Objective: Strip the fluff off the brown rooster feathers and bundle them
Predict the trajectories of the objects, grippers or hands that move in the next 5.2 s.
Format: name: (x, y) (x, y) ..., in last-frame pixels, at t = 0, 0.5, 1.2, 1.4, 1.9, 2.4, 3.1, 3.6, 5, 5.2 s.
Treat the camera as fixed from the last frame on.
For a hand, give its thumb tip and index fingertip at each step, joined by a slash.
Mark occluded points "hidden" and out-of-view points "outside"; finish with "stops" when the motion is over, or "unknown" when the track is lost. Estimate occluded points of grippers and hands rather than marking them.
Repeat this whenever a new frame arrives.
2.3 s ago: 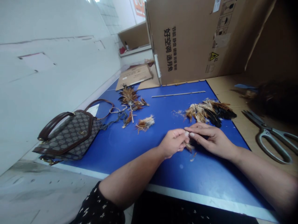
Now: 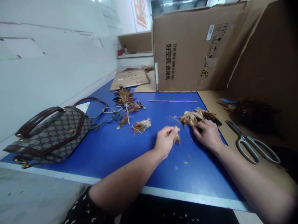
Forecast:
small bunch of brown rooster feathers: (176, 136) (179, 135) (180, 134) (180, 135) (181, 134) (178, 132) (178, 132) (181, 137) (184, 142) (184, 142)
single tan feather with pale fluff: hidden (192, 129) (187, 133) (185, 135) (185, 139) (184, 141) (187, 147) (185, 145) hidden hidden
left hand: (180, 127)/(179, 130) (181, 127)/(181, 132) (181, 129)/(183, 131) (182, 130)/(182, 134) (184, 131)/(184, 131) (181, 128)/(181, 132) (180, 126)/(178, 130) (185, 135)/(186, 137) (188, 136)/(184, 143) (188, 137)/(185, 144)
right hand: (194, 126)/(194, 129) (194, 127)/(193, 127) (188, 131)/(189, 135) (187, 133)/(188, 136) (185, 137)/(185, 141) (185, 138)/(184, 140) (195, 141)/(195, 143) (191, 142)/(191, 144) (189, 138)/(187, 138) (190, 138)/(188, 140)

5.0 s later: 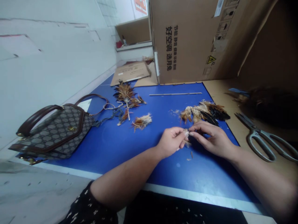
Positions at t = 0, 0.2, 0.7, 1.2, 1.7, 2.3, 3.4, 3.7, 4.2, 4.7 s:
small bunch of brown rooster feathers: (186, 138) (187, 139) (187, 136) (182, 130) (184, 136) (187, 138) (186, 132) (187, 133) (188, 131) (184, 130)
single brown feather with pale fluff: hidden hidden (202, 126) (200, 132) (189, 130) (190, 133) (192, 127) (191, 132) (195, 128) (194, 135)
left hand: (191, 131)/(187, 139) (192, 133)/(188, 140) (191, 132)/(191, 138) (184, 127)/(185, 132) (186, 129)/(189, 131) (189, 131)/(191, 131) (187, 127)/(189, 130) (189, 130)/(191, 128) (185, 126)/(186, 128) (181, 123)/(183, 126)
right hand: (192, 134)/(190, 134) (193, 135)/(191, 136) (204, 124)/(201, 124) (204, 129)/(203, 132) (191, 133)/(192, 135) (191, 134)/(193, 136) (195, 126)/(195, 129) (190, 130)/(189, 135) (196, 126)/(196, 129) (196, 136)/(195, 137)

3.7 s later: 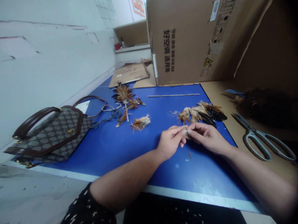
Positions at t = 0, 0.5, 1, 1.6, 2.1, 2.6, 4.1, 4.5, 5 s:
left hand: (187, 130)/(189, 128) (183, 127)/(184, 129) (179, 124)/(181, 127) (184, 135)/(189, 135) (185, 130)/(185, 131) (184, 128)/(182, 129) (186, 129)/(184, 131) (187, 133)/(187, 135) (186, 132)/(184, 134)
right hand: (187, 131)/(187, 136) (194, 126)/(194, 130) (194, 137)/(193, 137) (190, 135)/(190, 137) (189, 132)/(187, 129) (188, 135)/(190, 137) (190, 131)/(190, 134) (189, 133)/(190, 137) (189, 133)/(189, 137)

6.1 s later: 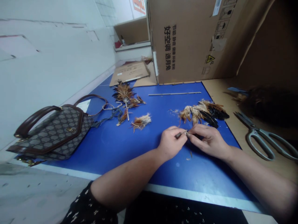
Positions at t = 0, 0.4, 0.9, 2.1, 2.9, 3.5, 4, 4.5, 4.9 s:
left hand: (184, 134)/(188, 136) (184, 134)/(187, 135) (184, 131)/(184, 132) (187, 131)/(186, 136) (185, 127)/(184, 133) (188, 130)/(187, 137) (188, 130)/(187, 138) stops
right hand: (189, 136)/(189, 139) (190, 136)/(189, 139) (190, 135)/(190, 139) (190, 132)/(192, 137) (190, 133)/(192, 138) (190, 132)/(189, 133) (190, 131)/(189, 128) (191, 131)/(186, 130) (190, 132)/(186, 130)

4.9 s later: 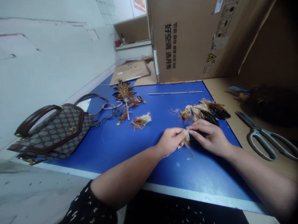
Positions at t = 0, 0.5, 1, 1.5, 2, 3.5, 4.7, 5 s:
small bunch of brown rooster feathers: (187, 138) (187, 138) (184, 134) (185, 136) (186, 137) (187, 141) (189, 138) (194, 143)
left hand: (190, 132)/(186, 139) (189, 132)/(186, 139) (186, 128)/(187, 131) (187, 129)/(186, 137) (189, 131)/(187, 139) (191, 131)/(189, 138) (190, 132)/(194, 135) (196, 139)/(197, 146)
right hand: (191, 132)/(186, 130) (191, 131)/(189, 132) (203, 120)/(202, 122) (190, 134)/(189, 135) (190, 132)/(187, 128) (193, 130)/(186, 128) (189, 135)/(188, 143) (193, 140)/(192, 149)

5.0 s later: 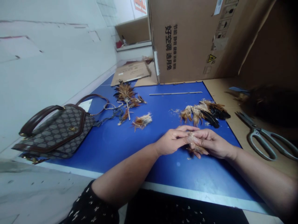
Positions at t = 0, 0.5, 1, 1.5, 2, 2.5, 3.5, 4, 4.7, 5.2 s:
small bunch of brown rooster feathers: (194, 142) (170, 118) (173, 123) (177, 125) (182, 131) (186, 133) (174, 137) (175, 128) (177, 125) (178, 125)
left hand: (196, 139)/(197, 146) (168, 111)/(169, 115) (172, 114)/(173, 117) (176, 119)/(179, 123) (181, 124)/(184, 130) (187, 129)/(188, 137) (172, 124)/(180, 135) (171, 119)/(176, 125) (176, 117)/(179, 122) (176, 116)/(179, 122)
right hand: (193, 140)/(192, 148) (199, 132)/(199, 138) (198, 154)/(196, 151) (196, 149)/(198, 151) (193, 129)/(194, 133) (190, 129)/(186, 130) (191, 150)/(176, 137) (189, 145)/(176, 135) (202, 111)/(201, 112) (204, 112)/(204, 109)

